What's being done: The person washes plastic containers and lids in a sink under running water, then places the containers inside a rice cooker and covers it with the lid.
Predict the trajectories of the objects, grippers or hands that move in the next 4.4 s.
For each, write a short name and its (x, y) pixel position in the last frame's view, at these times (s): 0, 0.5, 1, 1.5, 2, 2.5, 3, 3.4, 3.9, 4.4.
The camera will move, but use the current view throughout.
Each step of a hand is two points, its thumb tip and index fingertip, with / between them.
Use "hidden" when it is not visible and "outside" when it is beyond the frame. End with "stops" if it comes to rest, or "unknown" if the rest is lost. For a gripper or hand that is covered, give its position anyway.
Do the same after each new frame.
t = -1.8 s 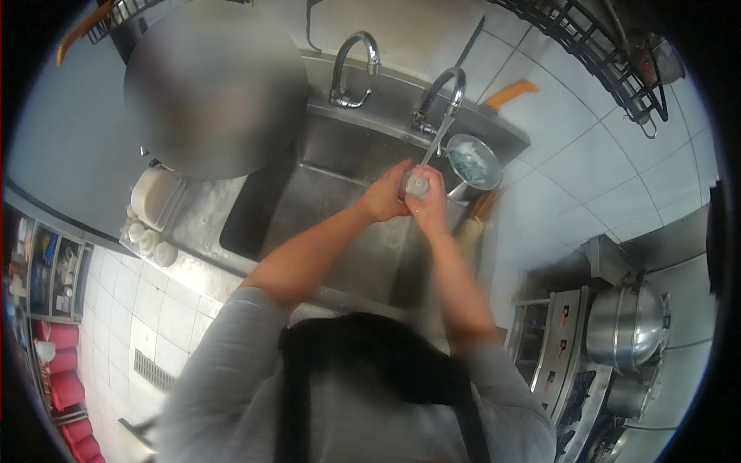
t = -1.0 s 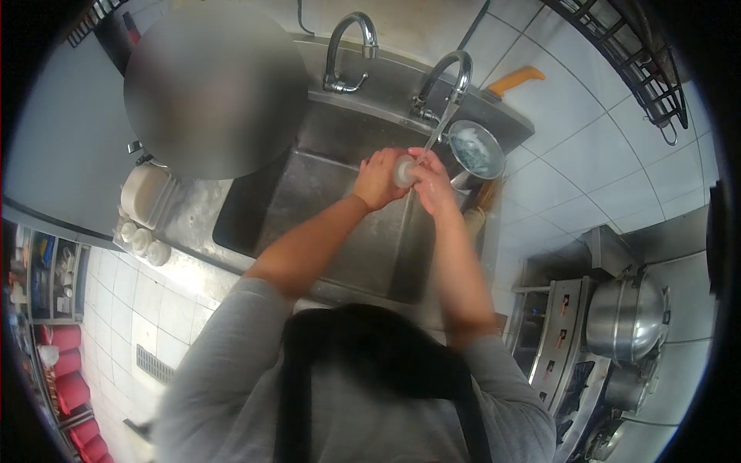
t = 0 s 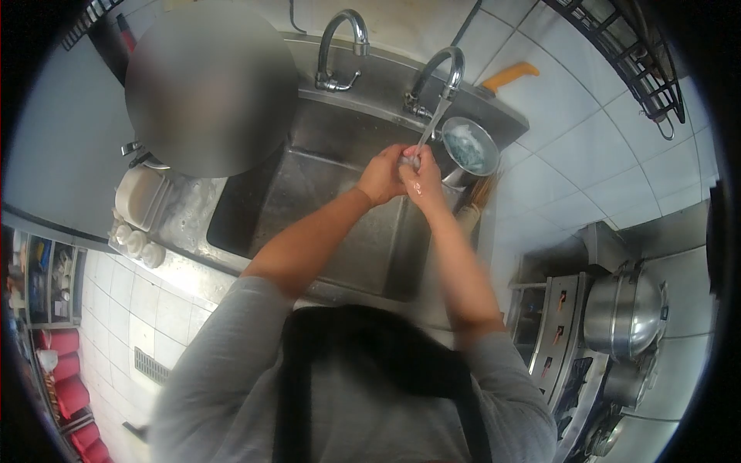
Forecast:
translucent round bottle cap: (408, 163) (406, 162) (406, 160) (407, 169) (334, 187) (282, 175) (268, 240) (148, 319) (124, 305) (126, 311)
left hand: (415, 186)/(410, 149) (411, 181)/(403, 145) (410, 174)/(397, 145) (392, 148)/(420, 163) (336, 206)/(345, 182) (281, 199)/(298, 171) (268, 249)/(274, 216) (140, 318)/(141, 302) (111, 304)/(118, 292) (113, 313)/(118, 301)
right hand: (404, 164)/(410, 152) (406, 175)/(407, 156) (401, 172)/(412, 165) (448, 156)/(437, 152) (435, 135)/(431, 132) (385, 172)/(386, 164) (358, 238)/(354, 219) (222, 277)/(207, 250) (148, 270)/(139, 248) (130, 269)/(115, 262)

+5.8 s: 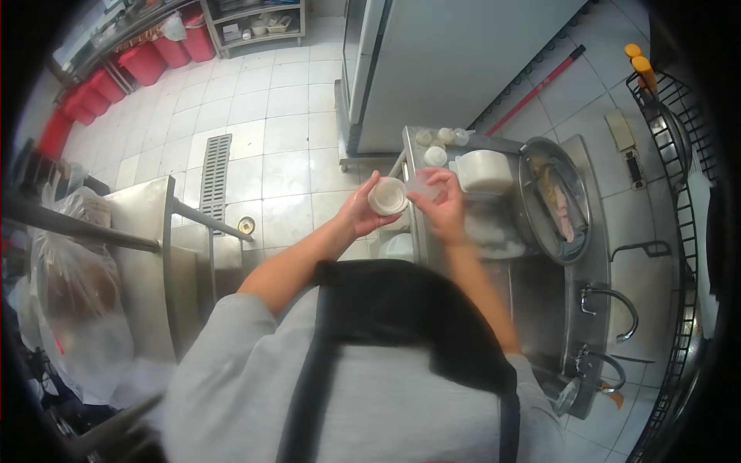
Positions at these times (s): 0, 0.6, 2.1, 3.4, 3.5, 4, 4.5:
translucent round bottle cap: (388, 197) (364, 178) (378, 153) (379, 136) (380, 134) (371, 126) (359, 127)
white round bottle cap: (424, 189) (371, 176) hidden hidden hidden hidden hidden
small white bottle cap: (435, 156) (419, 171) (391, 166) hidden hidden hidden hidden
small clear plastic cap: (461, 138) (461, 138) (445, 135) (378, 145) (371, 146) (364, 148) (351, 156)
left hand: (373, 173)/(391, 180) (351, 156)/(368, 160) (367, 130)/(382, 137) (354, 119)/(377, 120) (352, 122)/(374, 122) (354, 123)/(364, 115) (339, 129)/(358, 125)
right hand: (412, 200)/(426, 184) (426, 180)/(423, 160) (454, 143)/(439, 125) (383, 150)/(384, 124) (375, 159)/(378, 134) (357, 154)/(360, 131) (411, 132)/(423, 110)

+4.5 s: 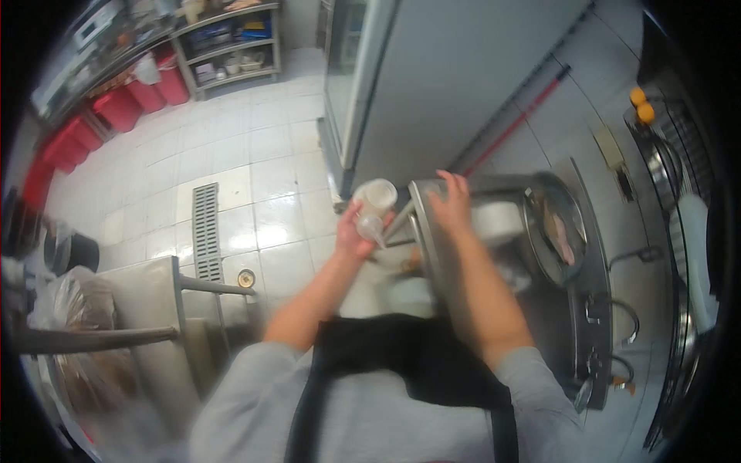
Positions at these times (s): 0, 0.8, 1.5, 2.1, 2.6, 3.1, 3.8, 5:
translucent round bottle cap: (376, 197) (276, 260) (148, 155) (119, 126) (112, 92) (120, 61) (138, 23) (141, 19)
small clear plastic cap: (369, 226) (288, 278) (166, 181) (128, 146) (117, 106) (122, 72) hidden hidden
pair of small translucent caps: (439, 191) (521, 48) (245, 21) hidden hidden hidden hidden (139, 23)
left hand: (357, 202)/(374, 193) (265, 259)/(284, 245) (149, 175)/(162, 164) (116, 147)/(123, 142) (109, 107)/(114, 103) (115, 72)/(120, 71) (142, 27)/(140, 28) (139, 27)/(143, 24)
right hand: (428, 197)/(438, 173) (542, 61)/(514, 22) (248, 35)/(242, 26) (176, 36)/(168, 34) (234, 89)/(235, 90) (169, 49)/(169, 47) (144, 25)/(146, 24) (152, 24)/(154, 22)

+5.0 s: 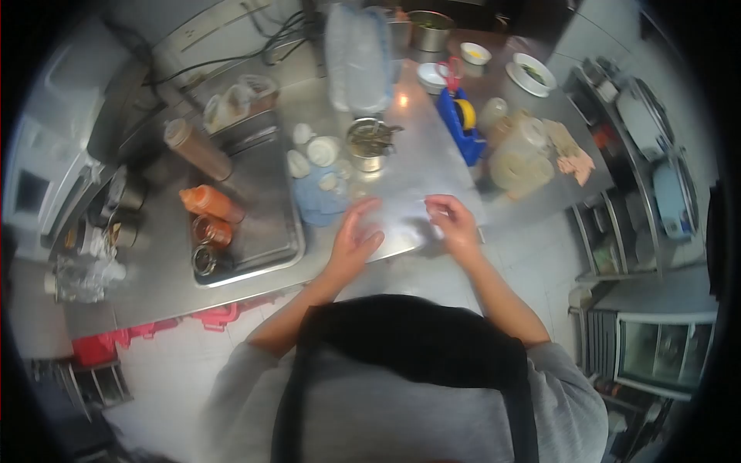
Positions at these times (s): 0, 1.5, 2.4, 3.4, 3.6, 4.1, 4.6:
stack of white plastic containers: hidden (654, 413) (654, 413) (654, 413) (654, 413) (656, 411) (651, 428)
left hand: (376, 232)/(379, 205) (595, 417)/(595, 416) (620, 443)/(619, 443) (649, 427)/(659, 415) (650, 425)/(659, 414) (653, 419)/(657, 412) (647, 434)/(650, 431)
right hand: (434, 213)/(431, 197) (597, 438)/(598, 433) (630, 444)/(630, 440) unknown

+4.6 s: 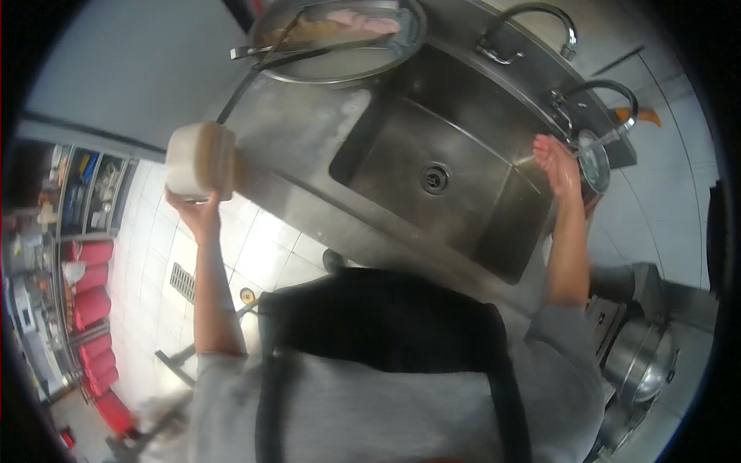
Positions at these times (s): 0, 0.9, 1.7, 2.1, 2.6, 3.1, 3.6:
stack of white plastic containers: (200, 162) (138, 199) (493, 121) (536, 141) (496, 197) (413, 198) (389, 200)
left hand: (218, 181)/(171, 180) (150, 222)/(119, 216) (494, 126)/(466, 116) (542, 154)/(524, 138) (467, 215)/(506, 181) (379, 233)/(415, 212) (348, 239)/(375, 231)
right hand: (555, 142)/(543, 140) (239, 125)/(253, 98) (584, 135)/(569, 131) (574, 142)/(579, 136) (561, 136)/(557, 132) (566, 110)/(577, 123) (484, 148)/(450, 125)

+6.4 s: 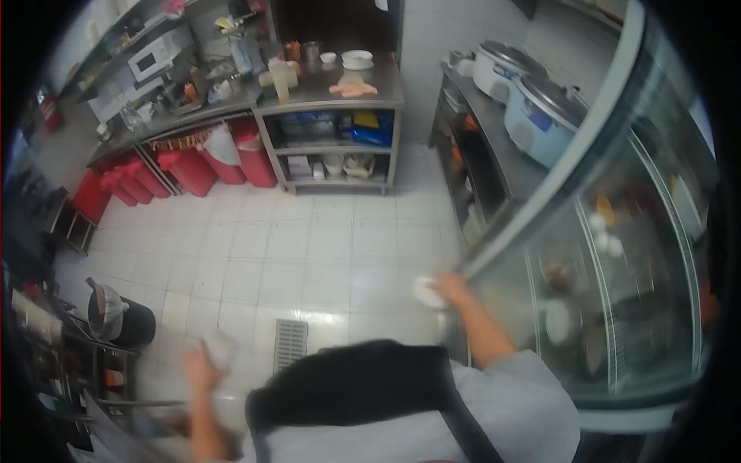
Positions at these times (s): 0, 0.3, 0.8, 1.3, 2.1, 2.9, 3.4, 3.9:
stack of white plastic containers: (218, 352) (241, 238) (368, 117) (390, 112) (559, 98) (548, 112) stops
single white plastic container: (431, 292) (356, 213) (384, 110) hidden hidden hidden hidden hidden
steel rice cooker lid: (553, 101) (553, 101) (553, 101) (552, 93) (640, 147) (573, 110) (571, 87) (589, 114)
left hand: (217, 371)/(188, 343) (242, 256)/(225, 260) (364, 113)/(354, 116) (391, 102)/(383, 100) (549, 89)/(556, 84) (549, 77)/(558, 72) (524, 85)/(528, 82) (502, 68)/(511, 63)
right hand: (433, 272)/(438, 270) (364, 206)/(361, 210) (385, 105)/(385, 104) (541, 74)/(547, 69) (623, 121)/(632, 121) (583, 92)/(586, 93) (575, 80)/(568, 66) (595, 91)/(594, 87)

